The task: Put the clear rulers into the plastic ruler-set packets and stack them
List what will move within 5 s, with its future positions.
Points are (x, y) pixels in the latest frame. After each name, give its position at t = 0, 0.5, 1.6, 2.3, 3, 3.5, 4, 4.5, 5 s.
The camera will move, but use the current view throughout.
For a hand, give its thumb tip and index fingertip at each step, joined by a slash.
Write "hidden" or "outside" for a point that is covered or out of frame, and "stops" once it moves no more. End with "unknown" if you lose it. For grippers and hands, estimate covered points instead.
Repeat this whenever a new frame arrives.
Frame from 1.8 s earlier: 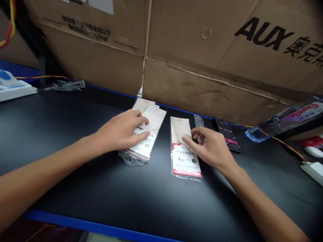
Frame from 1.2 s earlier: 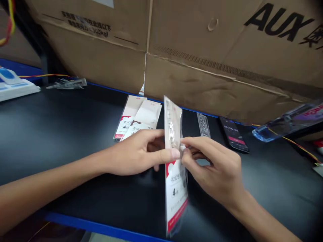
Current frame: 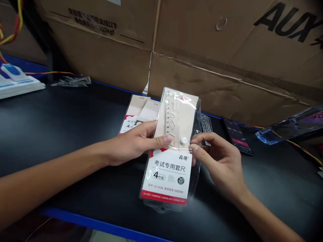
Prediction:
red and white ruler-set packet: (173, 149) (174, 165) (144, 121) stops
bunch of clear stencil rulers: (206, 126) (206, 126) (210, 139) (207, 143) (186, 170) (178, 226) (176, 188) (176, 172) (174, 169)
left hand: (178, 141)/(180, 140) (183, 163)/(186, 153) (151, 119)/(147, 104) (160, 125)/(164, 117) (172, 166)/(176, 164) unknown
right hand: (191, 146)/(193, 147) (178, 158)/(188, 156) (207, 136)/(208, 131) (211, 147)/(205, 140) (203, 181)/(204, 182) outside unknown

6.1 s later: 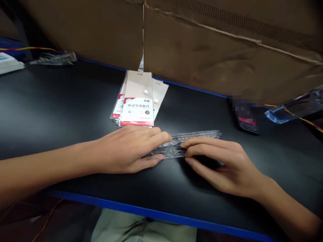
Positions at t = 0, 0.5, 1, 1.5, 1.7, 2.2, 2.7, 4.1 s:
bunch of clear stencil rulers: (178, 146) (174, 144) (176, 145) (181, 142) (182, 136) (179, 137) (179, 140) (183, 136)
left hand: (160, 155)/(165, 147) (158, 156)/(170, 145) (162, 172)/(175, 149) (159, 156)/(171, 158) (155, 152)/(171, 151) (152, 154)/(167, 153) (154, 153)/(170, 148) (150, 148)/(163, 143)
right hand: (192, 161)/(186, 161) (190, 158)/(184, 157) (189, 148)/(182, 148) (194, 142)/(191, 143) (197, 136)/(196, 119) (201, 124)/(199, 119) (205, 125)/(205, 118) (220, 124)/(219, 123)

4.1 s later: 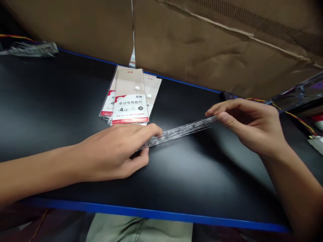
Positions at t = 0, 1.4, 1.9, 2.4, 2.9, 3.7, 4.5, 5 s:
bunch of clear stencil rulers: (178, 132) (167, 137) (168, 136) (173, 132) (172, 131) (183, 116) (167, 132) (165, 134)
left hand: (143, 147)/(157, 141) (142, 155)/(167, 137) (151, 150)/(164, 137) (150, 148)/(170, 139) (149, 147)/(171, 141) (150, 134)/(161, 104) (151, 140)/(159, 123) (151, 141)/(157, 127)
right hand: (215, 119)/(214, 118) (201, 127)/(194, 117) (196, 131)/(191, 115) (195, 127)/(187, 117) (190, 131)/(179, 120) (205, 121)/(195, 118) (194, 139)/(179, 125) (185, 144)/(177, 125)

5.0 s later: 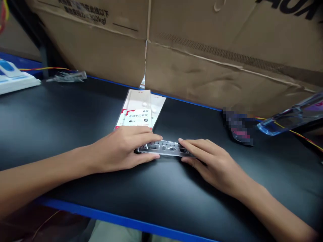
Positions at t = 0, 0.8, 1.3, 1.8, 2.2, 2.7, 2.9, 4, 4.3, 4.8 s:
bunch of clear stencil rulers: (169, 149) (177, 148) (179, 147) (180, 151) (179, 151) (177, 150) (177, 148) (214, 127) (213, 129) (216, 128)
left hand: (156, 154)/(162, 141) (152, 150)/(156, 143) (153, 149)/(157, 141) (153, 151)/(154, 146) (152, 154)/(155, 148) (153, 154)/(156, 146) (157, 152)/(158, 140) (154, 159)/(153, 154) (146, 138)/(144, 138) (150, 116)/(136, 117)
right hand: (187, 158)/(179, 141) (197, 158)/(186, 142) (198, 158)/(189, 141) (197, 160)/(189, 146) (197, 160)/(188, 146) (196, 159)/(186, 145) (195, 158)/(186, 143) (206, 128)/(211, 121) (207, 125)/(213, 121) (185, 140)/(179, 138)

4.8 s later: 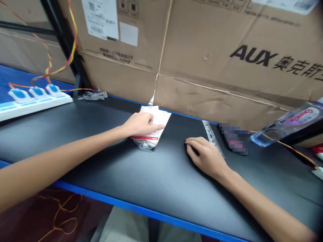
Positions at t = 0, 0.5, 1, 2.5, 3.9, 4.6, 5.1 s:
red and white ruler-set packet: (147, 126) (175, 142) (176, 146) (174, 147) (174, 148) (174, 148) (173, 152)
left hand: (161, 127)/(150, 128) (185, 174)/(190, 169) (178, 153)/(178, 128) (169, 158)/(178, 136) (170, 158)/(179, 138) (171, 159)/(180, 140) (176, 155)/(177, 135)
right hand: (189, 147)/(184, 146) (187, 149)/(184, 148) (189, 147)/(186, 145) (184, 153)/(185, 152) (184, 157)/(184, 157) (183, 159)/(183, 158) (187, 153)/(188, 148)

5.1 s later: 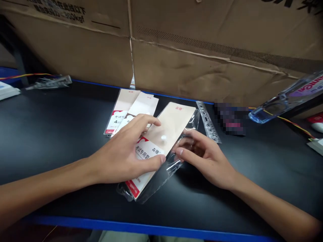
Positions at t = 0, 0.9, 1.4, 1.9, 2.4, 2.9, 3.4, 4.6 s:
red and white ruler-set packet: (160, 147) (156, 146) (141, 125) (148, 137) (157, 151) (153, 149) (169, 151) (178, 120)
single clear stencil ruler: hidden (204, 115) (174, 129) (182, 145) (158, 161) (148, 138) (163, 133) (169, 115)
left hand: (160, 155)/(161, 127) (158, 152)/(157, 132) (149, 118)/(135, 106) (157, 139)/(147, 120) (166, 148)/(153, 128) (164, 136)/(152, 126) (165, 157)/(166, 147) (163, 190)/(170, 165)
right hand: (175, 150)/(177, 142) (217, 120)/(215, 119) (194, 139)/(191, 132) (197, 157)/(188, 130) (164, 199)/(166, 174) (185, 168)/(181, 142) (178, 148)/(168, 136) (184, 136)/(184, 126)

